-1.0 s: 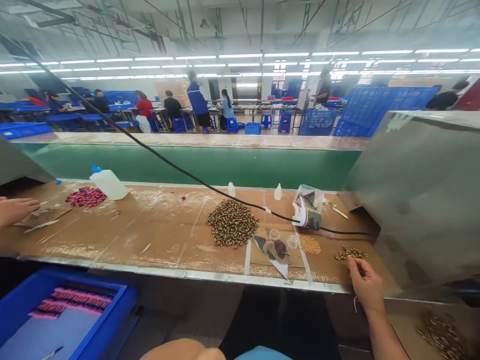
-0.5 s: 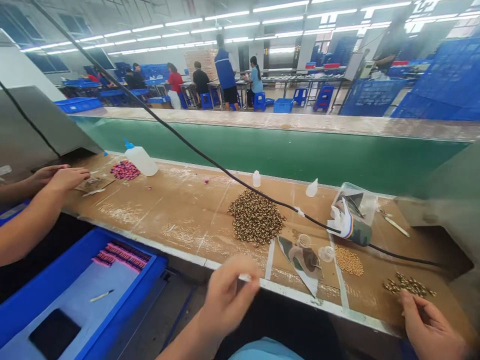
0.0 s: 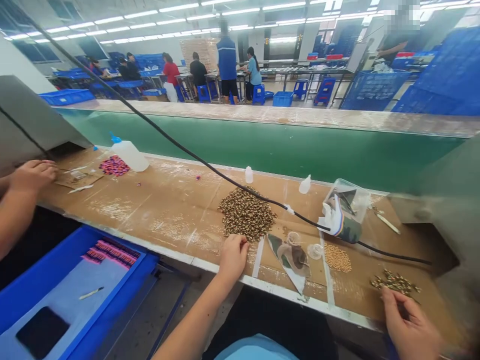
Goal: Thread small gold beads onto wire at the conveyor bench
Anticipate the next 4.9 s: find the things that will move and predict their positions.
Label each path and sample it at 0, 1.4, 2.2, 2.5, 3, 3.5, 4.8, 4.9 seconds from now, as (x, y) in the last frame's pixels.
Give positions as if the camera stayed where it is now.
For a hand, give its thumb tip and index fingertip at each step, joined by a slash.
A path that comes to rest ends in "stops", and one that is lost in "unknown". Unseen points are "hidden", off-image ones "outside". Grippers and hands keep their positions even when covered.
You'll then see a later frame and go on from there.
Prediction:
left hand: (247, 244)/(248, 246) (285, 246)/(282, 246) stops

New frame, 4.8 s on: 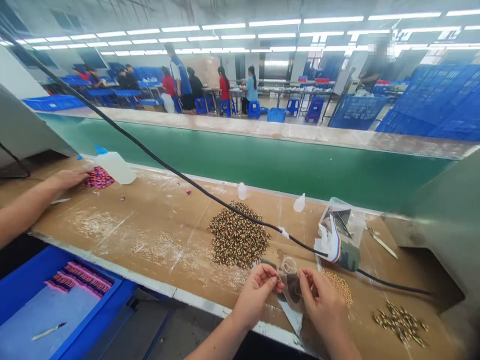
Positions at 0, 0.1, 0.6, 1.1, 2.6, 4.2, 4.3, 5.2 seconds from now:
gold metal bead: (278, 278) (276, 275) (277, 278) (277, 280) (281, 279) (287, 298) (288, 297) (287, 293)
left hand: (278, 276)/(273, 276) (278, 276)/(273, 276) (279, 280)/(273, 278) (279, 280)/(274, 279) (285, 282)/(276, 278) (288, 293)/(281, 290) stops

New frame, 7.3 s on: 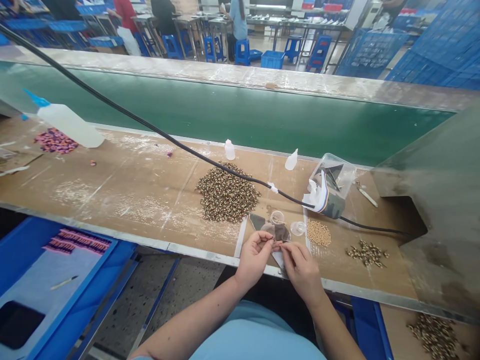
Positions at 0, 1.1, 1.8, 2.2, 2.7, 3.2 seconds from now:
left hand: (276, 239)/(271, 239) (283, 246)/(276, 245) stops

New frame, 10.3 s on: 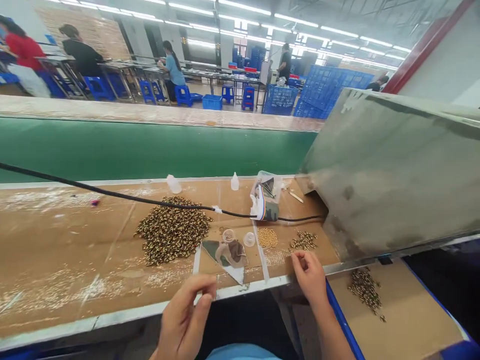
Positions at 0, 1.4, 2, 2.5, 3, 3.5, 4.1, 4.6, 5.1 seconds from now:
thin wire pin: hidden hidden hidden hidden hidden hidden hidden (247, 243) (225, 240)
gold metal bead: hidden hidden hidden hidden hidden hidden (206, 258) (219, 251) (215, 249)
right hand: (292, 256)/(291, 260) (263, 258)/(266, 257) (272, 249)/(271, 253) (262, 253)/(264, 253) (261, 256)/(265, 253) unknown

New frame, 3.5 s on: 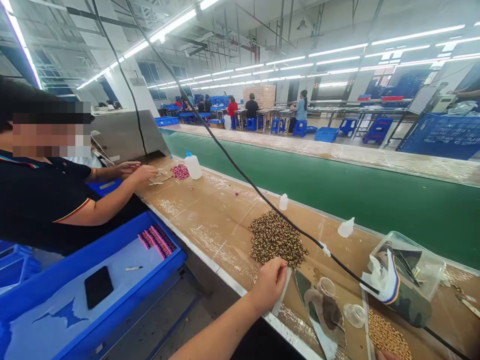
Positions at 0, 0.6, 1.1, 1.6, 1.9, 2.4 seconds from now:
thin wire pin: hidden hidden (359, 316) (327, 288) (324, 289) (330, 296)
gold metal bead: hidden (303, 290) (320, 295) (315, 289) stops
left hand: (283, 269)/(288, 271) (305, 295)/(303, 292) (322, 294)/(313, 292) (317, 291)/(311, 290) stops

